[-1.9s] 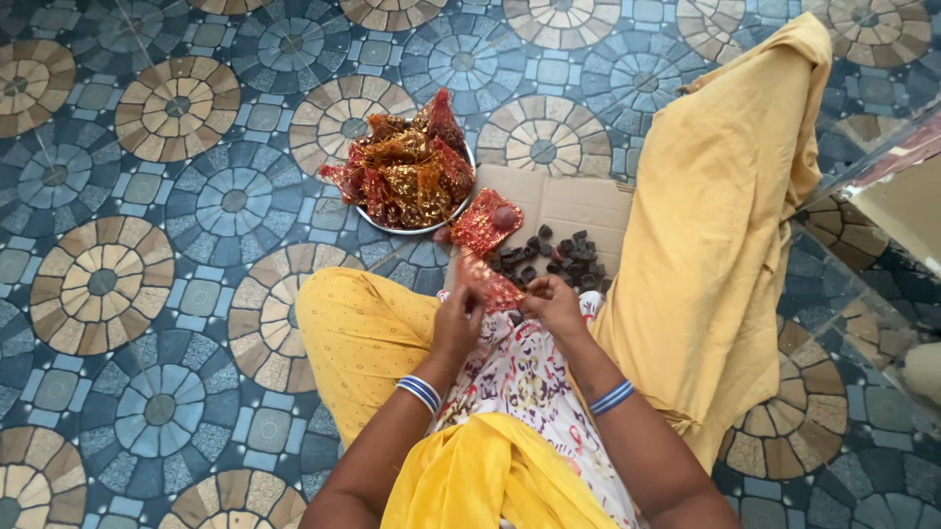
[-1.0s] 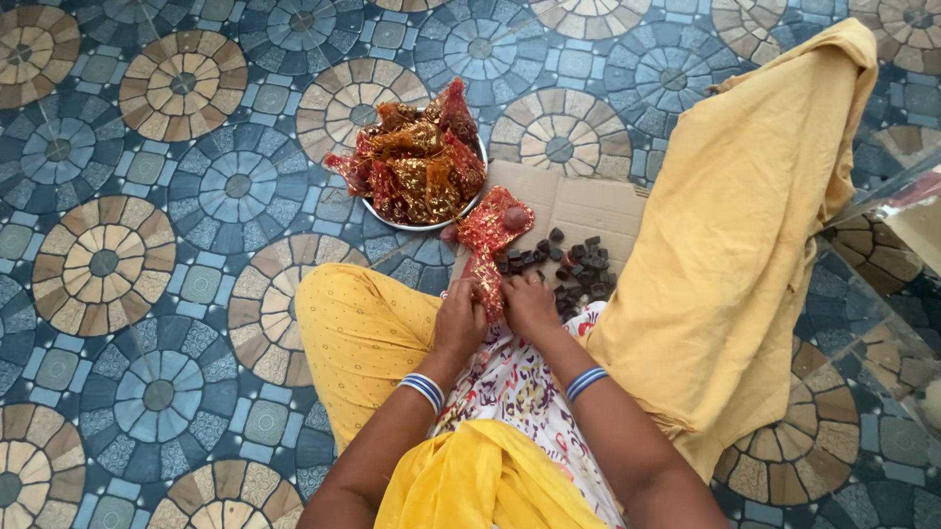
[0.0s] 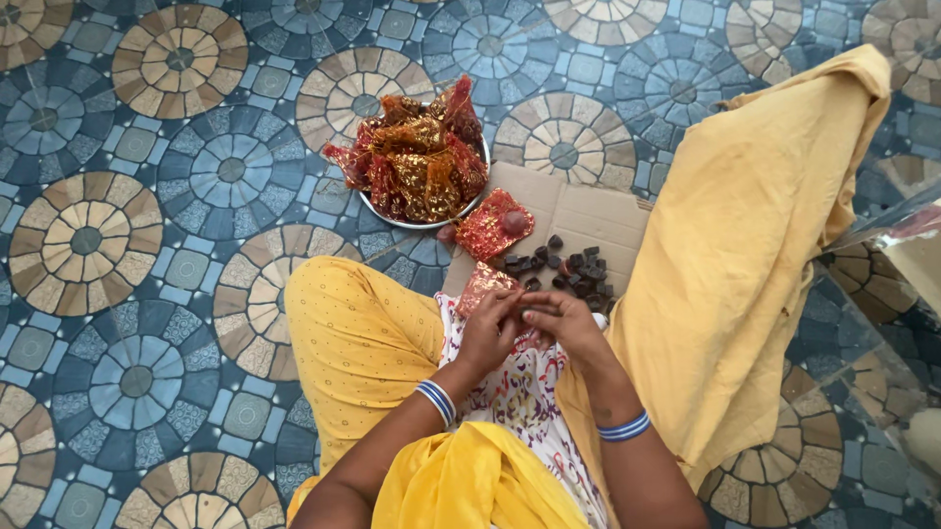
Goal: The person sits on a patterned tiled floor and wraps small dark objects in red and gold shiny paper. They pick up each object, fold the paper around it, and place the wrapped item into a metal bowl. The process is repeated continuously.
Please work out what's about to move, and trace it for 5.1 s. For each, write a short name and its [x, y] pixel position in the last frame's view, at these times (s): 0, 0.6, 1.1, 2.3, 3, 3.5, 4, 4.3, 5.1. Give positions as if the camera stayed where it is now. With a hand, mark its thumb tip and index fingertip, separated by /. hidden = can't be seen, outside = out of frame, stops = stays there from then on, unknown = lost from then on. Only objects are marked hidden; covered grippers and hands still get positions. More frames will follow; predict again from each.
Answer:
red and gold pouch: [487, 291] [522, 306] [522, 299] [524, 291] [517, 299] [511, 301] stops
left hand: [512, 315]/[521, 287] [499, 304]/[515, 277] [510, 307]/[521, 292] [505, 294]/[519, 274] [505, 298]/[518, 280] [510, 307]/[517, 282] [504, 307]/[516, 281] [499, 300]/[510, 274] [498, 300]/[509, 272]
right hand: [526, 315]/[520, 301] [537, 309]/[534, 305] [544, 299]/[546, 295] [541, 294]/[544, 281] [531, 301]/[535, 286] [516, 310]/[521, 291] [526, 304]/[522, 285] [520, 305]/[518, 283] [520, 307]/[528, 281]

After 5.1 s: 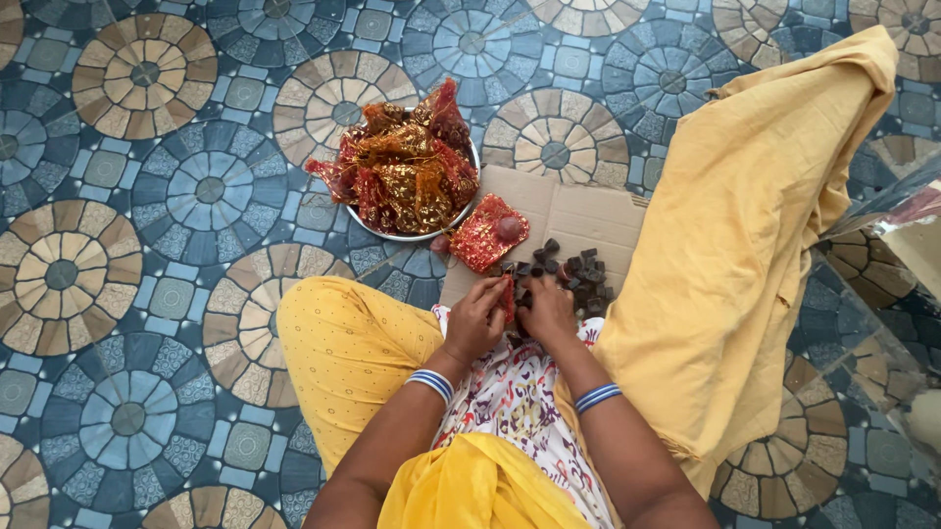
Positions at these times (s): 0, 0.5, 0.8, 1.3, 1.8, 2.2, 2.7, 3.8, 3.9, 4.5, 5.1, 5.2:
red and gold pouch: [509, 301] [507, 299] [506, 294] [516, 295] [511, 294] [511, 296] [509, 296] [499, 289] [501, 292] [496, 298] [495, 282] [500, 275]
left hand: [498, 307]/[508, 278] [498, 306]/[508, 275] [504, 308]/[512, 278] [503, 307]/[513, 279] [501, 306]/[509, 276] [499, 306]/[509, 273] [501, 309]/[511, 278] [486, 269]/[478, 255] [495, 271]/[490, 256] [492, 268]/[496, 268] [429, 252]/[436, 245] [427, 253]/[435, 242]
right hand: [519, 310]/[525, 282] [531, 290]/[537, 282] [510, 308]/[511, 296] [513, 303]/[524, 294] [517, 303]/[514, 291] [529, 300]/[523, 277] [509, 307]/[514, 290] [513, 319]/[513, 312] [509, 326]/[508, 318] [506, 336]/[502, 329] [585, 285]/[583, 283] [591, 283]/[590, 280]

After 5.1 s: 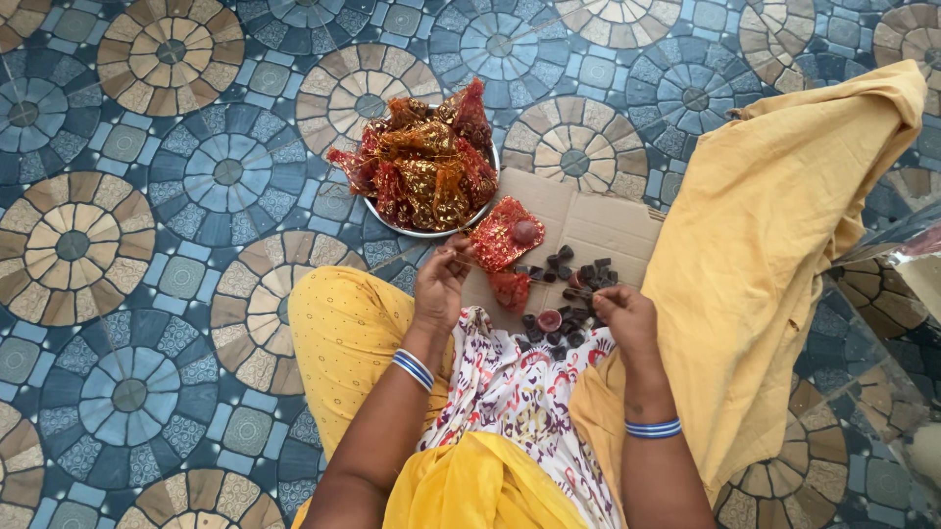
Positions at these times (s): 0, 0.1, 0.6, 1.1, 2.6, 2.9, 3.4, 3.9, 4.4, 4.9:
red and gold pouch: [509, 288] [514, 281] [507, 294] [510, 313] [397, 165] [401, 170] [401, 170] [401, 170] [401, 170] hidden
round reddish-brown piece: [525, 232] [525, 232] [525, 232] [525, 232] [525, 232] [525, 232] [535, 245] [557, 236] [528, 231] [532, 231]
left hand: [446, 253]/[453, 247] [444, 254]/[453, 244] [462, 272]/[459, 239] [500, 332]/[515, 311] [446, 216]/[436, 202] [511, 242]/[515, 226] [505, 252]/[516, 235] [506, 258]/[513, 252] [487, 258]/[493, 262] [500, 246]/[506, 225]
right hand: [597, 298]/[595, 295] [603, 296]/[603, 293] [610, 295]/[634, 265] [595, 292]/[611, 272] [559, 294]/[568, 283] [529, 280]/[535, 264] [518, 276]/[522, 262] [543, 261]/[541, 251] [517, 272]/[514, 255] [534, 282]/[519, 278]

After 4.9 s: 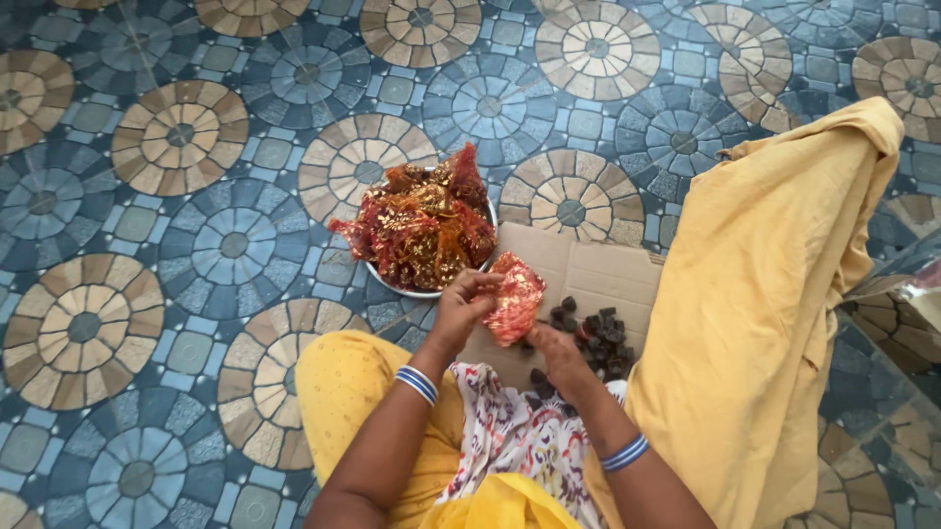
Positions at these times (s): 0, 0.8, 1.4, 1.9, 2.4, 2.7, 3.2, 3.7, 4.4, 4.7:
red and gold pouch: [513, 306] [525, 389] [527, 397] [513, 385] [529, 390] [540, 387] [543, 383] [529, 395] stops
small dark piece: hidden hidden [541, 371] [536, 349] [526, 373] hidden hidden hidden hidden hidden
left hand: [495, 300]/[500, 279] [530, 385]/[516, 371] [508, 363]/[497, 365] [507, 361]/[497, 360] [520, 370]/[512, 365] [519, 369]/[511, 363] [518, 370]/[509, 370] [519, 371]/[507, 373] [515, 371]/[505, 370] [516, 368]/[506, 364]
right hand: [535, 332]/[519, 328] [531, 374]/[528, 373] [546, 365]/[546, 354] [541, 357]/[539, 341] [536, 379]/[528, 356] [538, 369]/[537, 352] [548, 361]/[549, 345] [556, 368]/[543, 358] [541, 388]/[531, 366] [541, 364]/[534, 349]

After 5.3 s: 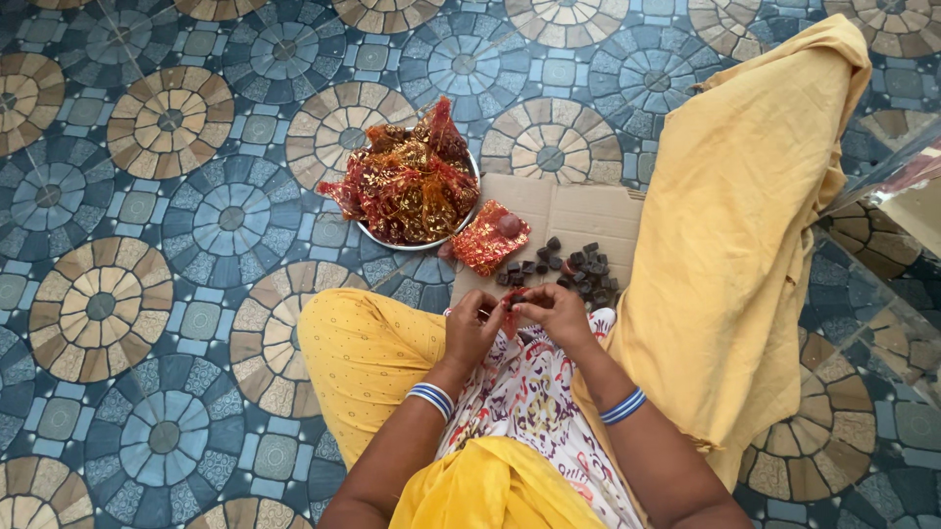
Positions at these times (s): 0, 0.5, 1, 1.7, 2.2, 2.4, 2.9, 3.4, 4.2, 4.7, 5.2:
red and gold pouch: [507, 312] [511, 309] [511, 305] [505, 298] [503, 292] [507, 295] [510, 299] [509, 302] [505, 295] [507, 298] [509, 305]
left hand: [503, 306]/[493, 306] [502, 306]/[494, 305] [496, 313]/[508, 295] stops
right hand: [520, 308]/[524, 299] [523, 307]/[524, 301] [544, 293]/[542, 286] [543, 320]/[537, 314] [514, 323]/[512, 306] [517, 316]/[518, 300] [525, 302]/[527, 294] [581, 302]/[579, 298] [518, 323]/[520, 315] [521, 314]/[529, 307] [547, 287]/[550, 281]

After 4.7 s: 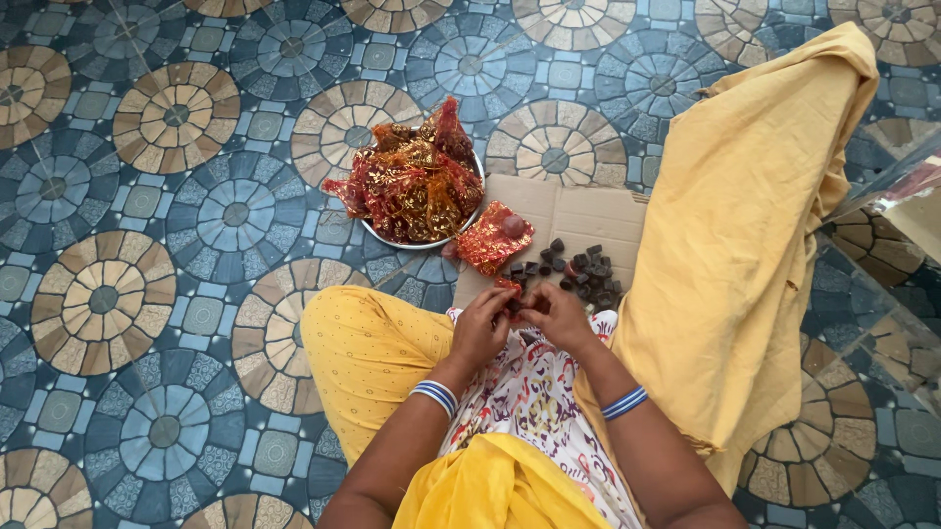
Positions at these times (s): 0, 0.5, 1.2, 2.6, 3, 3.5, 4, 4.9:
right hand: [524, 313]/[531, 306] [550, 287]/[553, 281] [567, 305]/[567, 296] [578, 284]/[583, 279] [561, 311]/[560, 300] [569, 290]/[559, 276] [537, 297]/[536, 292] [517, 308]/[522, 288]

